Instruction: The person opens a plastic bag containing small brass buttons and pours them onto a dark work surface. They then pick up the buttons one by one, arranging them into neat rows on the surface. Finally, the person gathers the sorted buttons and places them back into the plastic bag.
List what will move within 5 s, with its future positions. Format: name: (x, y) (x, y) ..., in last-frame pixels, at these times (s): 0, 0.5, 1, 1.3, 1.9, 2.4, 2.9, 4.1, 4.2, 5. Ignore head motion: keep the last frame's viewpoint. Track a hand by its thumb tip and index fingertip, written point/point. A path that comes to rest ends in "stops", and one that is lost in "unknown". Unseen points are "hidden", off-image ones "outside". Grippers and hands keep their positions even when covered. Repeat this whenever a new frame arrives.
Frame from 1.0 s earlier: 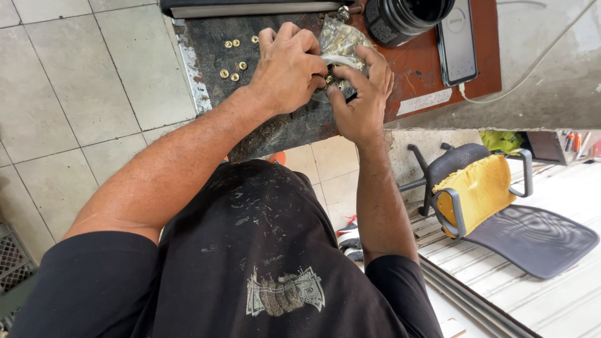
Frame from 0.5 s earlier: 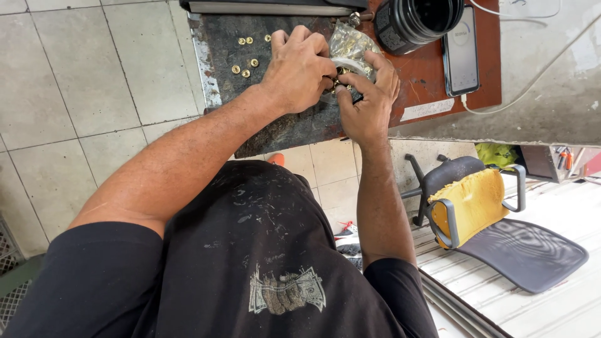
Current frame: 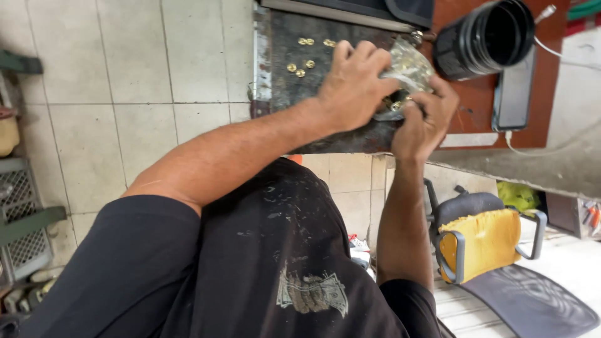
clear plastic bag of brass buttons: (404, 77) (388, 67) (388, 67) (388, 67) (388, 67) (388, 67) (388, 67) (388, 67) (388, 67) (404, 81)
small brass button: (328, 42) (328, 42) (328, 42) (328, 42) (328, 42) (326, 42) (315, 47) stops
left hand: (390, 86)/(395, 80) (345, 143)/(337, 148) (240, 145)/(236, 137) (234, 113)/(234, 106) (251, 80)/(276, 50) (231, 94)/(244, 62) (219, 114)/(219, 77) (260, 84)/(283, 52) (262, 86)/(280, 56) (371, 103)/(374, 95)
right hand: (409, 106)/(406, 104) (366, 73)/(356, 84) (284, 56)/(289, 54) (306, 60)/(308, 56) (321, 55)/(326, 50) (324, 37)/(322, 29) (314, 46)/(310, 39) (294, 70)/(297, 66) (294, 71)/(300, 68) (414, 116)/(412, 94)

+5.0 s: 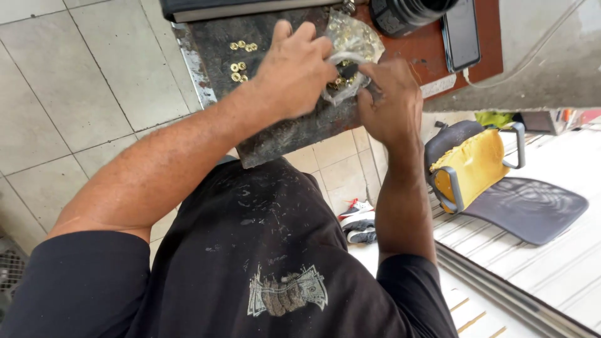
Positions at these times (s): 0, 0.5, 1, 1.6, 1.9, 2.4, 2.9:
clear plastic bag of brass buttons: (351, 54) (383, 36) (356, 51) (356, 51) (354, 52) (354, 45) (371, 42)
large flat brass disc: (295, 99) (295, 99) (296, 99) (302, 99) (305, 99) (312, 98) hidden
left hand: (325, 87)/(326, 78) (357, 35)/(352, 39) (300, 39)/(273, 39) (188, 85)/(184, 57) (203, 95)/(204, 71) (254, 91)/(255, 75) (349, 43)/(360, 43)
right hand: (370, 89)/(361, 68) (425, 51)/(416, 46) (303, 103)/(299, 89) (352, 92)/(350, 99) (327, 93)/(328, 90) (358, 69)/(357, 63) (412, 46)/(401, 40)

